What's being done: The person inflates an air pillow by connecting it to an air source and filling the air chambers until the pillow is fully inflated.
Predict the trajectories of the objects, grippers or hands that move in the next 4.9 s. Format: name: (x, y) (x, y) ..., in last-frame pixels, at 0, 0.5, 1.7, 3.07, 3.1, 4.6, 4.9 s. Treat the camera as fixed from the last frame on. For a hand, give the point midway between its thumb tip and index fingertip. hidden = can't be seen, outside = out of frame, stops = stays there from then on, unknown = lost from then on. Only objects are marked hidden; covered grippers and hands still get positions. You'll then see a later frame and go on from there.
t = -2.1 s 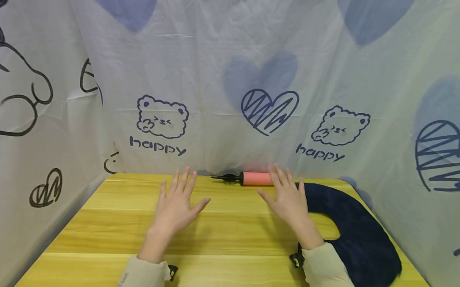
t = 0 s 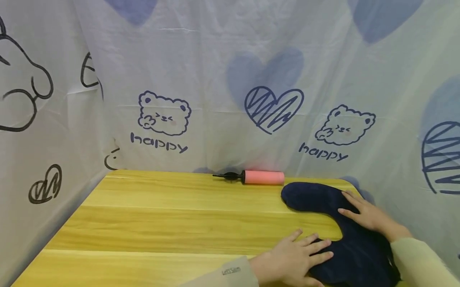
navy U-shaped inflatable neck pillow: (361, 234) (360, 232) (314, 234) (233, 227) (232, 227) (237, 212) (237, 212)
left hand: (323, 264) (317, 264) (259, 264) (179, 254) (178, 254) (236, 228) (238, 239)
right hand: (333, 199) (328, 205) (290, 211) unknown

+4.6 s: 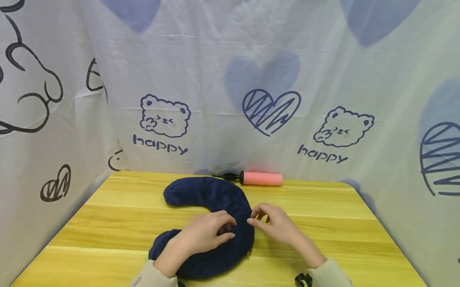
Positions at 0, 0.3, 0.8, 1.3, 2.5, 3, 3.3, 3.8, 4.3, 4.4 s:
navy U-shaped inflatable neck pillow: (231, 209) (231, 209) (233, 216) stops
left hand: (233, 227) (235, 237) (236, 242) (235, 245) (235, 244) (235, 244) (235, 245) (235, 251) (232, 248) (232, 247)
right hand: (247, 215) (249, 234) (249, 247) (246, 247) (246, 248) (244, 245) (246, 246) (244, 244) (244, 240) (244, 240)

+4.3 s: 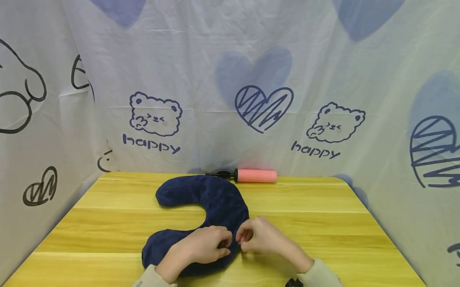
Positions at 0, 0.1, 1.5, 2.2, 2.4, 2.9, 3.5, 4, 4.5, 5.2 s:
navy U-shaped inflatable neck pillow: (226, 218) (227, 217) (225, 217) (223, 218) (223, 217) (222, 217) (221, 218) (220, 219) (220, 219) (225, 205)
left hand: (227, 247) (227, 246) (225, 241) (220, 245) (220, 246) (220, 247) (218, 253) (218, 255) (219, 255) (229, 222)
right hand: (239, 239) (239, 238) (247, 221) (246, 208) (246, 205) (241, 195) (236, 187) (234, 184) (233, 182) (246, 187)

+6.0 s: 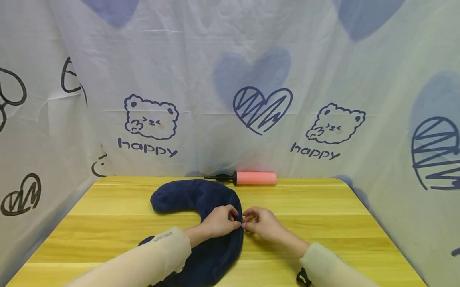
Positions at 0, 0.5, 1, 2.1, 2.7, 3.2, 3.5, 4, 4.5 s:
navy U-shaped inflatable neck pillow: (220, 241) (219, 241) (213, 238) (210, 241) (210, 239) (207, 237) (209, 235) (212, 231) (212, 231)
left hand: (237, 217) (234, 218) (225, 214) (216, 221) (218, 218) (217, 210) (222, 209) (219, 209) (218, 209)
right hand: (241, 217) (239, 218) (238, 220) (224, 213) (225, 211) (226, 205) (226, 205) (220, 205) (220, 206)

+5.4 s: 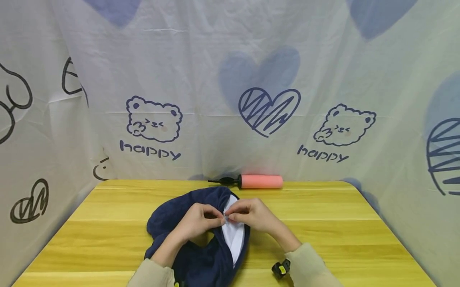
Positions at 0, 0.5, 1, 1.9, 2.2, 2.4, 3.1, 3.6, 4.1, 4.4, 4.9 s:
right hand: (226, 211) (227, 207) (228, 208) (232, 207) (230, 206) (231, 204) (242, 187) (250, 175) (249, 177) (246, 179) (245, 181)

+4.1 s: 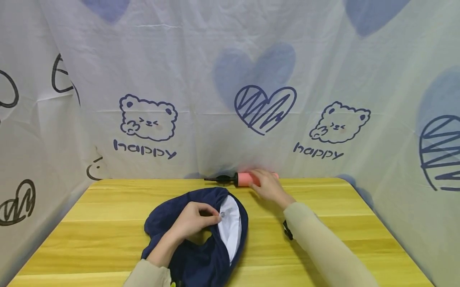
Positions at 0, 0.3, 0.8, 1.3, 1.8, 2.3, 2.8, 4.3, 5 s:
pink hand pump with black nozzle: (244, 179) (244, 179) (245, 182) (245, 184) (251, 187) (266, 190) (279, 198) (280, 210) (276, 211)
right hand: (246, 175) (242, 177) (241, 179) (241, 180) (246, 181) (259, 183) (271, 192) (270, 203) (268, 204)

